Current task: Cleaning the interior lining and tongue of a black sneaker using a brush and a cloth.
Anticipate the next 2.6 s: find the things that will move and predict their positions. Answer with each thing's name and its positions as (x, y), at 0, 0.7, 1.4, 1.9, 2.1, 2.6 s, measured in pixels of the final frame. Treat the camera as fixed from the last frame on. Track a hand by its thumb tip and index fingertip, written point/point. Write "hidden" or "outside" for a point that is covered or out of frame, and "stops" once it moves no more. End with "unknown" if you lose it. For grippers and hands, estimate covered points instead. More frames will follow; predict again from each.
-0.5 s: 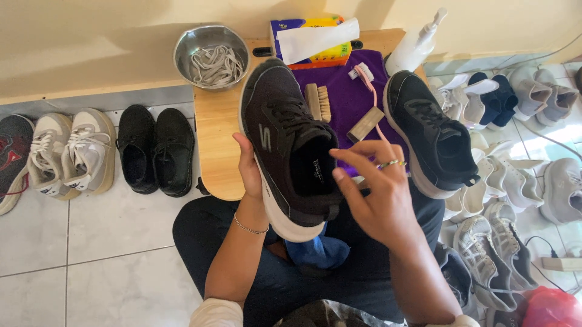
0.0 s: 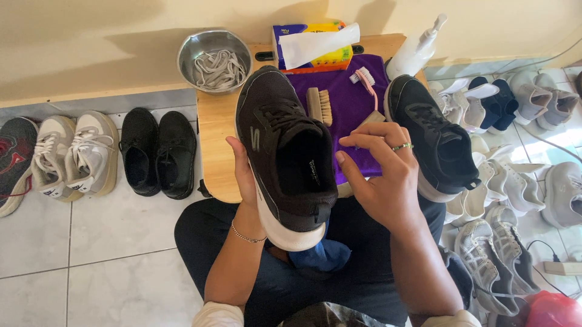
black Skechers sneaker with white sole: (286, 154) (284, 152) (269, 142) (257, 132) (251, 135) (250, 135)
left hand: (236, 158)/(268, 132) (230, 161)/(267, 133) (219, 160)/(245, 129) (221, 162)/(231, 132) (215, 164)/(225, 133) (223, 174)/(230, 139)
right hand: (340, 150)/(343, 142) (319, 186)/(316, 169) (319, 193)/(327, 202) (324, 235)/(330, 212) (310, 208)/(312, 203) (304, 206)/(304, 201)

